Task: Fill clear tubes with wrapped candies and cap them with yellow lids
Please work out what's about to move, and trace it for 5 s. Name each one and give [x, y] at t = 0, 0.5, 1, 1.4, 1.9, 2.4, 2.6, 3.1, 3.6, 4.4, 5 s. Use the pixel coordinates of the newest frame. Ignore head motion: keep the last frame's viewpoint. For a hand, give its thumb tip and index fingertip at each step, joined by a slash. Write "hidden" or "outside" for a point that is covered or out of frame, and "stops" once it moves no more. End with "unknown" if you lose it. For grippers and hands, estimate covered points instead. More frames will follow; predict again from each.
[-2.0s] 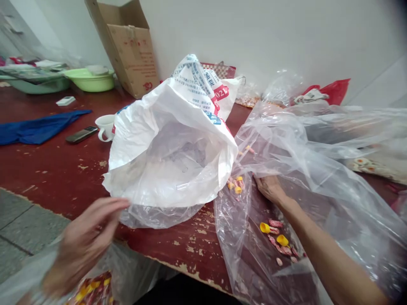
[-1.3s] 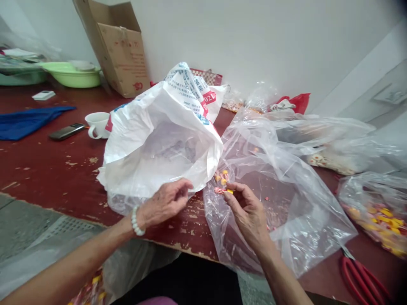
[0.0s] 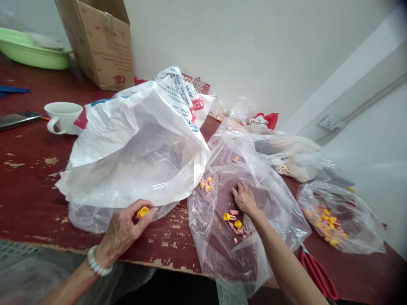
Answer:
yellow lid with wrapped candy: [143, 212] [145, 211] [147, 210] [138, 197] [160, 157] [153, 221] [153, 235] [148, 254] outside hidden hidden
yellow lid with wrapped candy: hidden hidden hidden hidden [237, 207] [185, 215] [187, 234] [173, 249] [104, 296] hidden hidden
clear plastic tube: [136, 218] hidden hidden hidden hidden [147, 230] [147, 245] [141, 269] outside hidden hidden
clear plastic tube: hidden hidden hidden hidden hidden [172, 220] [175, 239] [162, 265] outside hidden hidden

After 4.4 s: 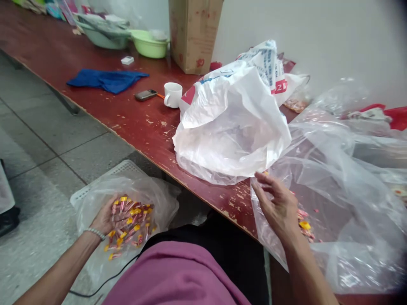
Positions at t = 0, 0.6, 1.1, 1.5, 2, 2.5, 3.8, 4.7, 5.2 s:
yellow lid with wrapped candy: hidden hidden hidden [283, 203] [283, 203] [287, 194] [228, 141] [221, 170] [239, 205]
yellow lid with wrapped candy: [290, 211] [290, 211] [290, 211] [290, 211] [290, 211] [290, 211] [290, 211] [301, 219] [292, 197]
clear plastic tube: hidden hidden [223, 156] [177, 216] [203, 234] hidden [222, 144] [217, 176] [234, 210]
clear plastic tube: hidden hidden hidden hidden hidden hidden hidden [229, 174] [248, 212]
left hand: [122, 197]/[125, 208] [109, 196]/[118, 202] [105, 196]/[106, 202] [130, 200]/[132, 196] [217, 219]/[223, 224] [234, 228]/[235, 218] [232, 152]/[228, 154] [235, 185]/[232, 172] [256, 221]/[251, 210]
right hand: [253, 184]/[254, 174] [236, 152]/[235, 149] [219, 156]/[225, 151] [187, 215]/[187, 210] [264, 213]/[260, 204] [282, 202]/[283, 199] [309, 218]/[315, 206] [301, 219]/[299, 210] [287, 200]/[285, 197]

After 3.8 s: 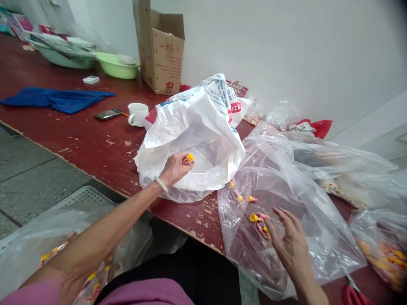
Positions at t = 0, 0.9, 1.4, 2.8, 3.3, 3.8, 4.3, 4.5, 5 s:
yellow lid with wrapped candy: [189, 158] [182, 189] [200, 223] [184, 230] hidden hidden hidden hidden hidden
yellow lid with wrapped candy: [254, 218] [266, 224] [254, 205] [193, 234] hidden hidden hidden hidden hidden
clear plastic tube: [185, 162] [178, 195] [195, 230] [177, 252] hidden hidden hidden hidden hidden
clear plastic tube: hidden [191, 191] [209, 229] [185, 256] hidden hidden hidden hidden hidden
left hand: [195, 168]/[192, 170] [195, 202]/[195, 188] [214, 238]/[214, 226] [191, 243]/[197, 241] [89, 251]/[87, 248] [83, 221]/[78, 209] [212, 160]/[216, 159] [212, 161]/[217, 157] [201, 162]/[201, 162]
right hand: [266, 223]/[271, 211] [265, 225]/[263, 216] [248, 208]/[248, 206] [181, 257]/[186, 228] [198, 243]/[199, 223] [232, 221]/[232, 209] [251, 234]/[250, 223] [262, 237]/[261, 226] [252, 204]/[248, 197]

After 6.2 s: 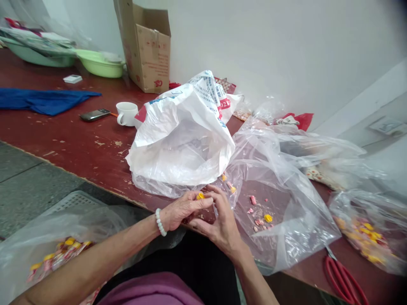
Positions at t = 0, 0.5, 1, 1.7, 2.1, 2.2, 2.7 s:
yellow lid with wrapped candy: [200, 197] [208, 151] [207, 151] [190, 170] [198, 186] [200, 191] [204, 198]
yellow lid with wrapped candy: [233, 190] hidden hidden [226, 178] [205, 190] [206, 196] [211, 204]
clear plastic tube: [194, 206] hidden hidden [185, 175] [190, 191] [193, 197] [199, 211]
clear plastic tube: hidden hidden hidden [198, 180] [198, 195] [200, 202] [205, 218]
left hand: [209, 200]/[205, 206] [209, 155]/[208, 156] [212, 156]/[210, 154] [199, 182]/[200, 170] [207, 201]/[204, 197] [210, 205]/[207, 201] [215, 214]/[216, 214]
right hand: [194, 217]/[205, 194] [235, 188]/[233, 183] [240, 192]/[238, 192] [224, 180]/[231, 174] [198, 207]/[206, 191] [188, 220]/[205, 191] [196, 229]/[210, 200]

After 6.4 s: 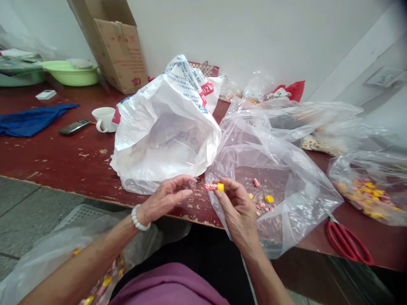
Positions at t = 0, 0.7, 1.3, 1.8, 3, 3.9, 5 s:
yellow lid with wrapped candy: [219, 186] [218, 197] [202, 207] [176, 159] [181, 193] [179, 208] [173, 199]
yellow lid with wrapped candy: hidden [249, 203] [249, 203] hidden [209, 196] [206, 204] [183, 201]
clear plastic tube: [192, 184] [197, 212] [196, 222] [172, 163] [177, 201] [179, 227] [169, 214]
clear plastic tube: hidden hidden hidden hidden [192, 194] [197, 216] [180, 216]
left hand: [193, 190]/[196, 182] [196, 206]/[200, 209] [203, 207]/[204, 221] [180, 164]/[182, 163] [196, 206]/[199, 188] [197, 214]/[201, 215] [190, 212]/[193, 207]
right hand: [219, 193]/[221, 182] [215, 203]/[216, 190] [189, 229]/[196, 200] [245, 196]/[244, 192] [206, 197]/[207, 188] [200, 214]/[208, 200] [177, 229]/[192, 190]

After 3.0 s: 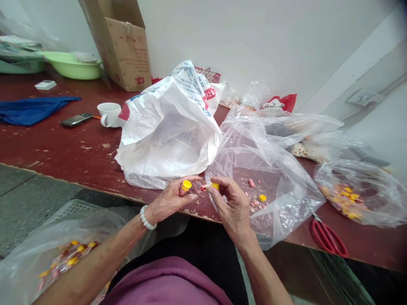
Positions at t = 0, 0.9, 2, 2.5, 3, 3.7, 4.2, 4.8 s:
yellow lid with wrapped candy: [186, 185] [185, 198] [178, 190] [177, 195] [183, 200] [191, 209] [192, 212] [195, 233]
yellow lid with wrapped candy: [214, 186] [210, 193] [189, 191] [188, 199] [198, 205] [203, 217] [205, 221] [203, 235]
clear plastic tube: [182, 191] [185, 214] [175, 202] [174, 210] [179, 210] [186, 218] [186, 220] [186, 237]
clear plastic tube: [196, 186] [201, 205] [185, 205] [183, 215] [190, 218] [198, 220] [198, 226] hidden
left hand: [200, 196]/[202, 181] [201, 203]/[204, 205] [195, 201]/[197, 197] [192, 201]/[198, 203] [199, 209]/[202, 205] [206, 223]/[207, 214] [205, 226]/[209, 220] [194, 241]/[198, 241]
right hand: [210, 188]/[211, 181] [203, 203]/[210, 191] [182, 217]/[195, 184] [191, 208]/[190, 199] [200, 212]/[201, 209] [208, 220]/[208, 221] [207, 227]/[209, 225] [206, 241]/[207, 242]

